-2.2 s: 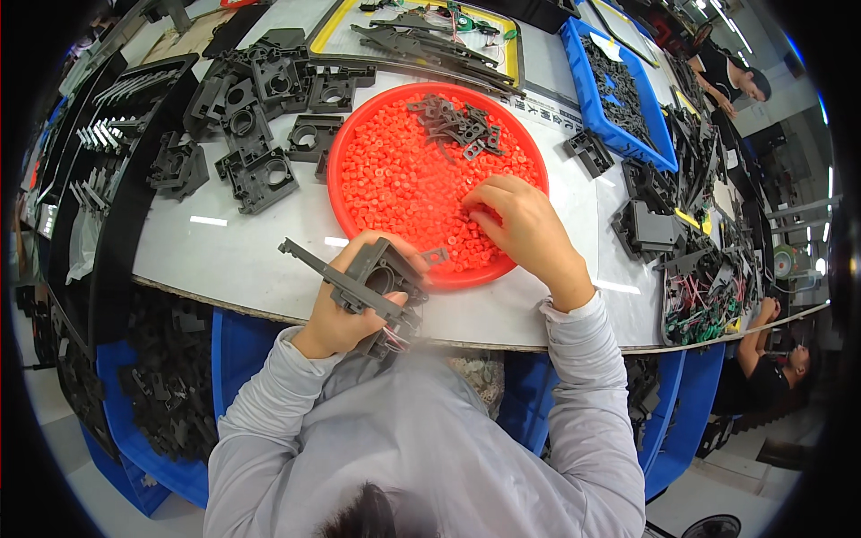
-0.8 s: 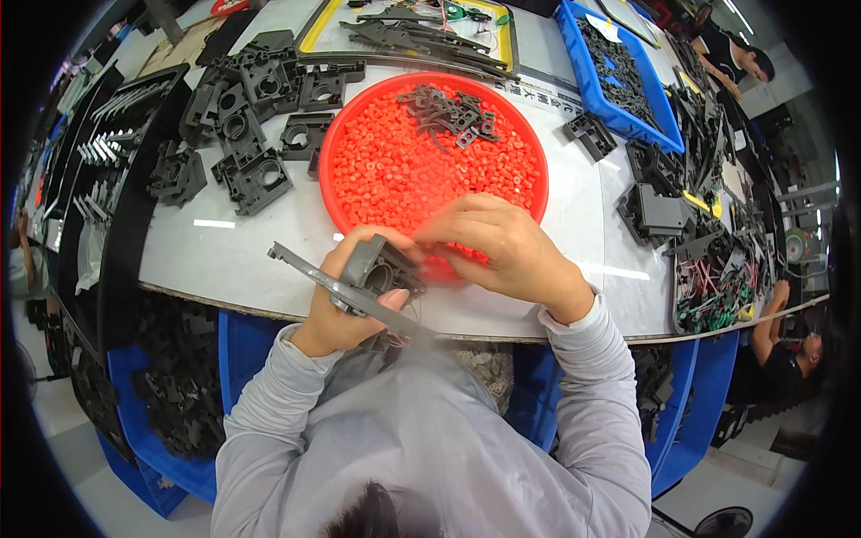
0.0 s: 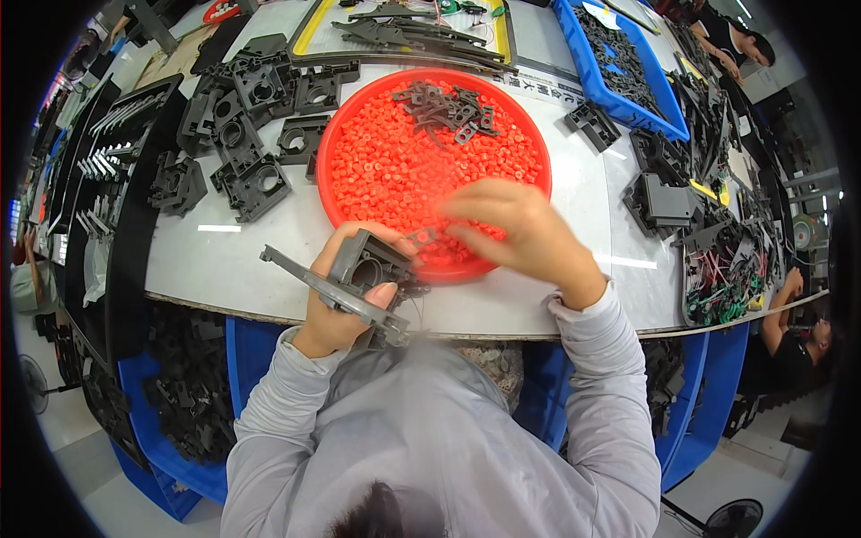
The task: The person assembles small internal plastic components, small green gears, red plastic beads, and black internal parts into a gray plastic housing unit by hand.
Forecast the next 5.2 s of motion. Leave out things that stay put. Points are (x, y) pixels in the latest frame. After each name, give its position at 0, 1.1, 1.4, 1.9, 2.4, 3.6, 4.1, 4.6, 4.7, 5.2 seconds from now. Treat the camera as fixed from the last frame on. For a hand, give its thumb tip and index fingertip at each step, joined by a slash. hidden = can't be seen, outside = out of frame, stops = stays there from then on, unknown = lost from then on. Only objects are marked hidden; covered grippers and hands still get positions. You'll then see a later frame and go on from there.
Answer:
gray plastic housing with long arm: (363, 277) (374, 279) (375, 280) (379, 292) (373, 301) (339, 289) (329, 281) (357, 278) (365, 278) (350, 267)
small gray two-hole bracket: (422, 238) (428, 242) hidden hidden hidden (417, 255) (400, 287) (410, 280) (411, 281) (399, 291)
red plastic bead: hidden hidden hidden hidden hidden (419, 255) (412, 267) (405, 279) (404, 280) (391, 289)
left hand: (395, 284)/(392, 234) (401, 292)/(403, 238) (403, 296)/(402, 240) (409, 304)/(405, 244) (410, 309)/(404, 254) (352, 291)/(364, 233) (368, 319)/(350, 228) (362, 369)/(377, 221) (366, 375)/(385, 223) (282, 300)/(371, 218)
right hand: (463, 228)/(449, 208) (453, 231)/(441, 217) (441, 250)/(428, 238) (444, 248)/(434, 243) (426, 244)/(421, 249) (442, 266)/(432, 249) (427, 306)/(411, 289) (443, 298)/(428, 288) (442, 299)/(427, 288) (419, 303)/(408, 287)

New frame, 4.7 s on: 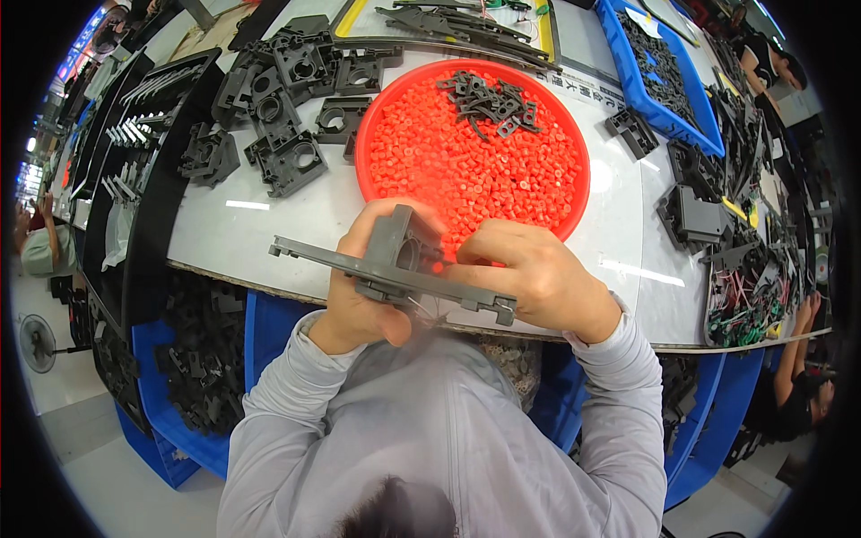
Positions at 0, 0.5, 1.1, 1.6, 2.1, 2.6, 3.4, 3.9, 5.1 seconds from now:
gray plastic housing with long arm: (400, 261) (385, 249) (335, 271) (312, 274) (317, 282) (316, 276) (328, 298) (327, 316) (350, 310)
small gray two-hole bracket: (444, 269) (433, 277) (410, 294) (381, 305) hidden hidden hidden hidden hidden
red plastic bead: (437, 268) (425, 275) (398, 290) (369, 302) hidden hidden hidden hidden hidden
red plastic bead: hidden hidden (413, 294) (381, 305) hidden hidden hidden hidden hidden
wired circuit board with green disc and black holder: hidden hidden hidden (426, 342) (434, 305) (410, 286) (396, 290) (395, 294) (407, 290)
left hand: (393, 360)/(423, 208) (312, 275)/(408, 202) (294, 367)/(376, 191) (352, 295)/(343, 217) (348, 302)/(331, 222) (338, 301)/(344, 216) (363, 360)/(352, 226) (335, 397)/(346, 237) (381, 372)/(365, 232)
right hand: (474, 291)/(459, 278) (450, 293)/(441, 275) (430, 335)/(408, 258) (416, 333)/(392, 342) (429, 319)/(432, 283) (423, 302)/(423, 268) (412, 307)/(423, 291) (412, 320)/(420, 296) (413, 306)/(419, 275)

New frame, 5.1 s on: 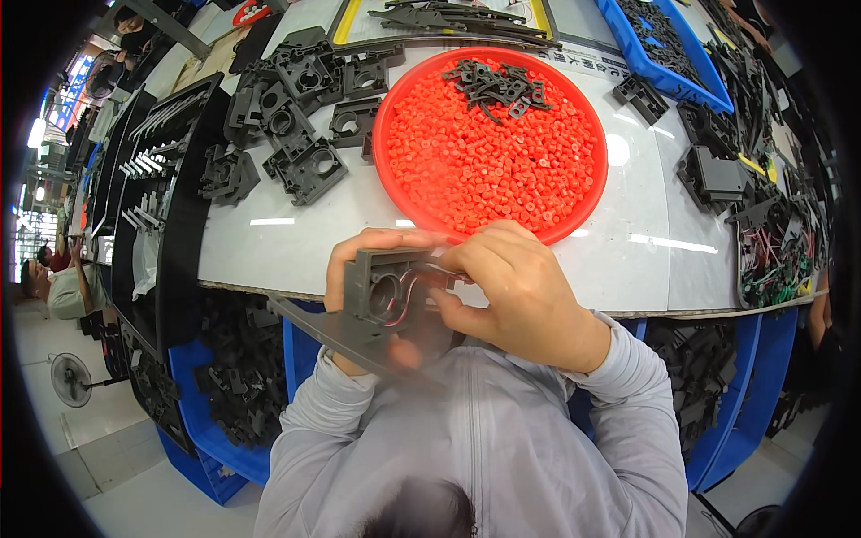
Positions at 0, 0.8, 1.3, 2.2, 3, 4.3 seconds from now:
gray plastic housing with long arm: (386, 301) (369, 304) (369, 273) (390, 270) (372, 255) (366, 257)
wired circuit board with green disc and black holder: (441, 278) (501, 306) (482, 305) (442, 304) (411, 268) (439, 265)
left hand: (422, 358)/(393, 225) (371, 388)/(374, 209) (378, 329)/(388, 197) (356, 318)/(422, 211) (383, 238)/(395, 194) (360, 237)/(353, 187)
right hand: (449, 294)/(451, 262) (500, 280)/(475, 274) (471, 343)/(461, 326) (411, 284)/(424, 268) (435, 281)/(435, 259) (494, 282)/(474, 278)

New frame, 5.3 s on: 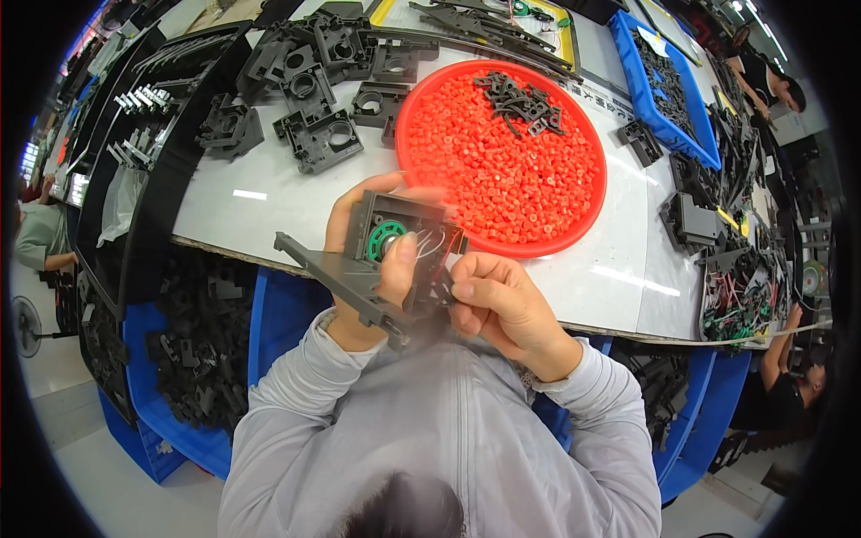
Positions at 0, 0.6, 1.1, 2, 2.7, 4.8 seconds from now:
left hand: (408, 238)/(393, 175) (411, 238)/(390, 173) (413, 233)/(402, 178) (421, 240)/(405, 190) (416, 231)/(402, 181) (425, 234)/(410, 183)
right hand: (457, 281)/(458, 289) (455, 273)/(451, 282) (451, 283)/(449, 287) (445, 282)/(445, 291) (442, 290)/(455, 227) (487, 280)/(454, 238)

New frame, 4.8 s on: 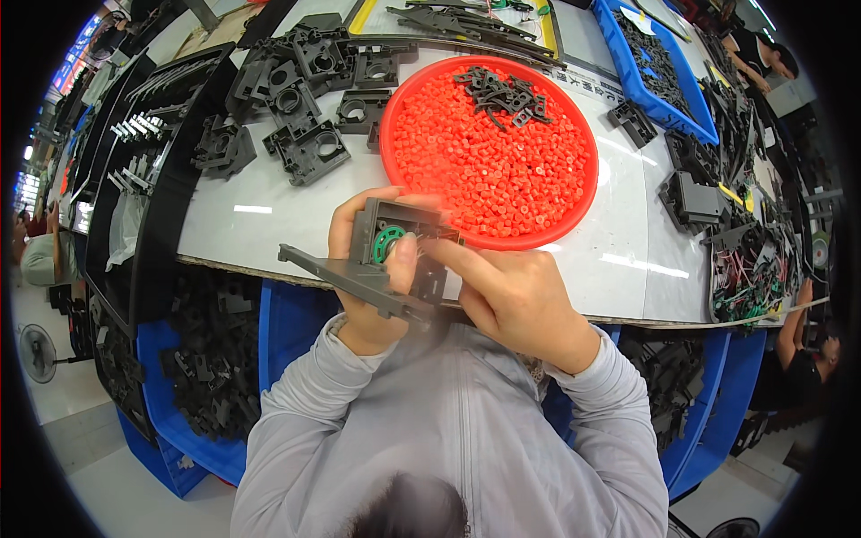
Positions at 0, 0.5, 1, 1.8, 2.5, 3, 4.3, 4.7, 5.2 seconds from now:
gray plastic housing with long arm: (394, 256) (395, 252) (397, 248) (440, 256) (432, 265) (427, 260) (402, 260) (400, 254) (393, 254)
wired circuit board with green disc and black holder: (420, 250) (426, 246) (405, 249) (443, 261) (438, 266) hidden hidden hidden hidden
gray plastic cover: (698, 199) (698, 199) (698, 199) (613, 244) (626, 217) (461, 283) (432, 263) (432, 258) (420, 259)
left hand: (408, 236)/(390, 187) (405, 236)/(394, 186) (382, 220)/(393, 184) (426, 227)/(453, 199) (354, 249)/(447, 198) (364, 295)/(450, 203) (316, 258)/(421, 205) (314, 249)/(421, 205) (349, 224)/(412, 198)
right hand: (478, 277)/(439, 238) (491, 281)/(457, 246) (592, 239)/(596, 203) (616, 268)/(622, 195) (626, 213)/(641, 184) (483, 309)/(455, 232) (437, 344)/(476, 226) (440, 338)/(476, 221) (420, 333)/(464, 214)

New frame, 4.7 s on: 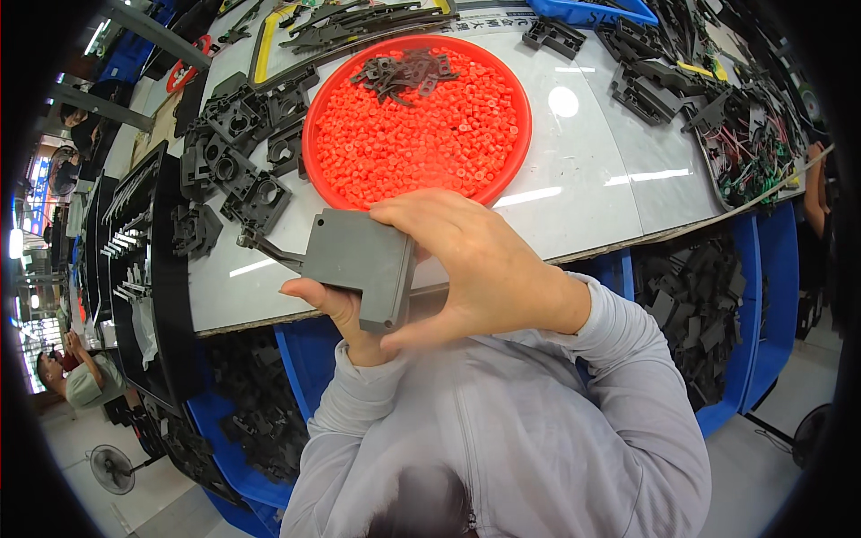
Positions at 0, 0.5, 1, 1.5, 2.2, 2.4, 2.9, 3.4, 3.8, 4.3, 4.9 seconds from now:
gray plastic housing with long arm: (347, 266) (339, 269) (341, 279) (322, 251) (118, 332) (108, 341) (154, 279) (150, 293) (127, 298) stops
gray plastic cover: (361, 262) (348, 268) (342, 273) (308, 243) (111, 326) (112, 336) hidden hidden hidden hidden hidden
gray plastic housing with round hole: (261, 203) (261, 203) (261, 203) (261, 203) (261, 203) (261, 203) (261, 203) (261, 203) (261, 203) (291, 228) (299, 220)
long gray plastic arm with wires: hidden hidden hidden hidden hidden hidden hidden hidden hidden (357, 9) outside
left hand: (272, 291)/(355, 213) (288, 259)/(342, 210) (293, 290)/(326, 205) (272, 257)/(313, 199) (117, 336)/(105, 323) (112, 333)/(103, 329) (140, 288)/(129, 277) (151, 309)/(135, 291) (229, 290)/(200, 246) (322, 262)/(276, 223) (323, 254)/(265, 220)
right hand: (398, 332)/(380, 212) (386, 332)/(369, 211) (365, 276)/(358, 245) (343, 294)/(346, 196) (442, 259)/(424, 208) (470, 236)/(456, 210) (487, 214)/(475, 199) (480, 204)/(466, 190) (527, 93)/(525, 75) (379, 2)/(373, 1) outside

